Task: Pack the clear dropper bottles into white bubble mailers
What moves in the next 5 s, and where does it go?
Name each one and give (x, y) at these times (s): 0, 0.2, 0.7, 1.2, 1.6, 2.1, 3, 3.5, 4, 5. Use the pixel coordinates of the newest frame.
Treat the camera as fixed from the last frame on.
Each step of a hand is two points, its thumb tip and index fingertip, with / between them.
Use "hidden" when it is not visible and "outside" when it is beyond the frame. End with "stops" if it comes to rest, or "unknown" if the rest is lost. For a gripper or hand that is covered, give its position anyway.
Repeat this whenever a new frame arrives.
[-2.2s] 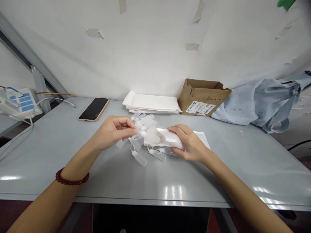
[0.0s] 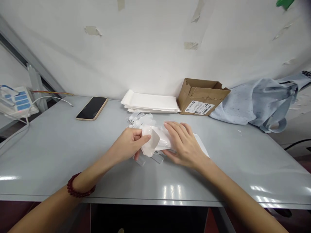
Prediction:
white bubble mailer: (173, 142) (171, 142) (177, 140) (189, 143) (218, 135) (204, 124) (200, 122) (197, 122) stops
white bubble mailer: (151, 100) (151, 100) (151, 100) (151, 100) (151, 100) (151, 100) (151, 100) (152, 100) (166, 113) (174, 125)
left hand: (153, 136)/(147, 146) (150, 131)/(145, 144) (154, 143)/(161, 141) (158, 143)/(161, 142) (177, 131)/(168, 139) (187, 123)/(187, 125) (153, 104)/(154, 105) (149, 105)/(149, 110) (167, 123)/(168, 125) (152, 130)/(153, 124)
right hand: (164, 147)/(162, 126) (167, 145)/(157, 133) (171, 142)/(159, 136) (172, 150)/(163, 146) (197, 124)/(188, 121) (199, 129)/(192, 124) (188, 126)/(185, 122) (181, 126)/(186, 126) (183, 125)/(181, 121) (176, 134)/(175, 117)

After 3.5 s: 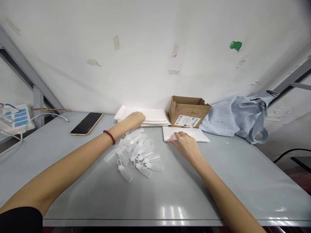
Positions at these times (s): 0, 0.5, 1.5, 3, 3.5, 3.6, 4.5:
white bubble mailer: (144, 115) (153, 128) (160, 139) (171, 150) (168, 155) (167, 155) (169, 150)
clear dropper bottle: (126, 173) (126, 173) (126, 173) (130, 172) (138, 157) (140, 157) hidden
left hand: (141, 119)/(140, 124) (152, 137)/(155, 139) (139, 144)/(141, 138) (125, 172)/(124, 173) (137, 161)/(130, 167) (140, 159)/(133, 166) (127, 133)/(129, 132)
right hand: (170, 139)/(176, 138) (168, 138)/(167, 135) (164, 147)/(160, 131) (166, 154)/(160, 138) (165, 160)/(155, 143) (164, 160)/(155, 143) (165, 155)/(158, 139)

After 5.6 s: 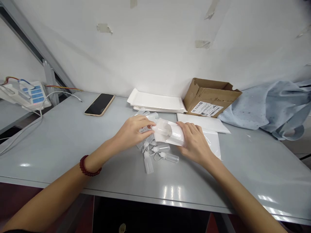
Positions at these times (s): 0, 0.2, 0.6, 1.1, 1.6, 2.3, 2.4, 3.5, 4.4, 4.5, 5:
white bubble mailer: (187, 137) (186, 138) (186, 139) (184, 144) (192, 133) (189, 135) (189, 136) (188, 136) (186, 138) (190, 134) (191, 132)
clear dropper bottle: (149, 128) (149, 128) (158, 131) hidden hidden hidden hidden hidden hidden hidden hidden
clear dropper bottle: hidden hidden hidden hidden (151, 140) (152, 128) (154, 126) (167, 131) hidden hidden hidden
clear dropper bottle: (148, 163) (148, 163) (148, 163) (148, 163) (148, 163) (148, 163) (148, 163) (148, 163) (148, 163) (148, 163) (166, 169)
left hand: (154, 131)/(156, 127) (151, 128)/(154, 124) (155, 132)/(158, 129) (158, 139)/(156, 152) (151, 138)/(148, 142) (156, 128)/(152, 135) (157, 129)/(157, 132) (153, 130)/(155, 134) (155, 140)/(163, 135) (155, 154)/(161, 152) (157, 171)/(161, 168)
right hand: (180, 142)/(175, 125) (180, 141)/(176, 124) (179, 143)/(174, 126) (175, 147)/(168, 130) (183, 136)/(181, 120) (182, 138)/(178, 122) (181, 140)/(177, 123) (182, 139)/(178, 123) (180, 139)/(177, 124) (183, 137)/(182, 121) (183, 136)/(183, 121)

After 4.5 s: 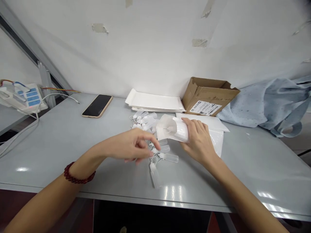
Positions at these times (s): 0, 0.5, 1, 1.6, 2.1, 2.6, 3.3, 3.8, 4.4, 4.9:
white bubble mailer: (190, 133) (190, 132) (187, 135) (187, 138) (185, 139) (201, 148) (205, 153) (207, 155) (178, 147) (167, 130)
clear dropper bottle: (155, 176) (166, 170) (157, 130) (158, 133) (165, 136) (154, 136) (164, 152) (161, 148) hidden hidden
left hand: (154, 155)/(160, 153) (157, 172)/(161, 169) (150, 134)/(152, 131) (151, 134)/(154, 132) (161, 138)/(165, 135) (145, 140)/(153, 134) (152, 155)/(160, 148) (153, 153)/(159, 147) (166, 153)/(170, 129) (155, 135)/(157, 130)
right hand: (182, 136)/(181, 121) (182, 136)/(182, 120) (181, 138)/(178, 122) (177, 140)/(174, 125) (176, 143)/(173, 126) (202, 153)/(199, 129) (211, 173)/(200, 128) (211, 149)/(205, 127) (190, 152)/(192, 132) (192, 127)/(185, 121)

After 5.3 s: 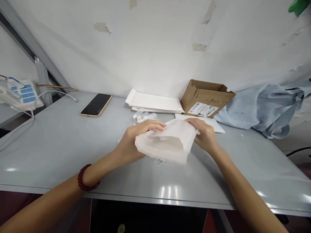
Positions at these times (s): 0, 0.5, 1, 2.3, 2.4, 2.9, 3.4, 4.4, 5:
white bubble mailer: (169, 138) (196, 162) (184, 163) (170, 131) (170, 130) (171, 127) (181, 125) (225, 123) (219, 121)
left hand: (162, 144)/(165, 133) (162, 137)/(172, 135) (163, 138)/(172, 142) (169, 150)/(170, 148) (167, 146)/(167, 148) (165, 147)/(170, 145) (163, 145)/(170, 142) (189, 120)/(178, 118) (186, 119)/(182, 117)
right hand: (192, 129)/(184, 122) (182, 133)/(172, 125) (178, 135)/(168, 126) (173, 152)/(171, 149) (174, 148)/(173, 151) (174, 139)/(176, 149) (180, 143)/(170, 143) (228, 111)/(234, 110) (201, 119)/(200, 114)

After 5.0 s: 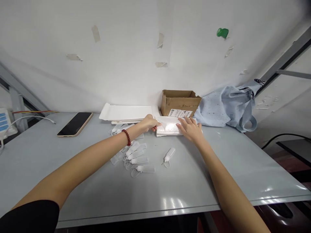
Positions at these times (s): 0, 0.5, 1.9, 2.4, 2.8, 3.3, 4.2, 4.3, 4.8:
white bubble mailer: (129, 112) (129, 112) (144, 123) (149, 135) (157, 138) (185, 124) (168, 134) (164, 137) (169, 129)
clear dropper bottle: (170, 155) (170, 155) (170, 155) (169, 155) (169, 154) (169, 154) (146, 138) (146, 142) hidden
left hand: (164, 126)/(159, 124) (132, 118)/(133, 114) (124, 125)/(125, 119) (131, 139)/(133, 130) (144, 143)/(145, 139) (170, 160)/(162, 160) (132, 140)/(133, 144) (136, 142)/(137, 145) (141, 168)/(142, 166)
right hand: (178, 124)/(178, 119) (173, 125)/(174, 117) (171, 130)/(162, 125) (163, 140)/(154, 122) (155, 149)/(151, 125) (186, 126)/(182, 117) (175, 138)/(165, 127) (171, 140)/(161, 130) (173, 135)/(169, 124)

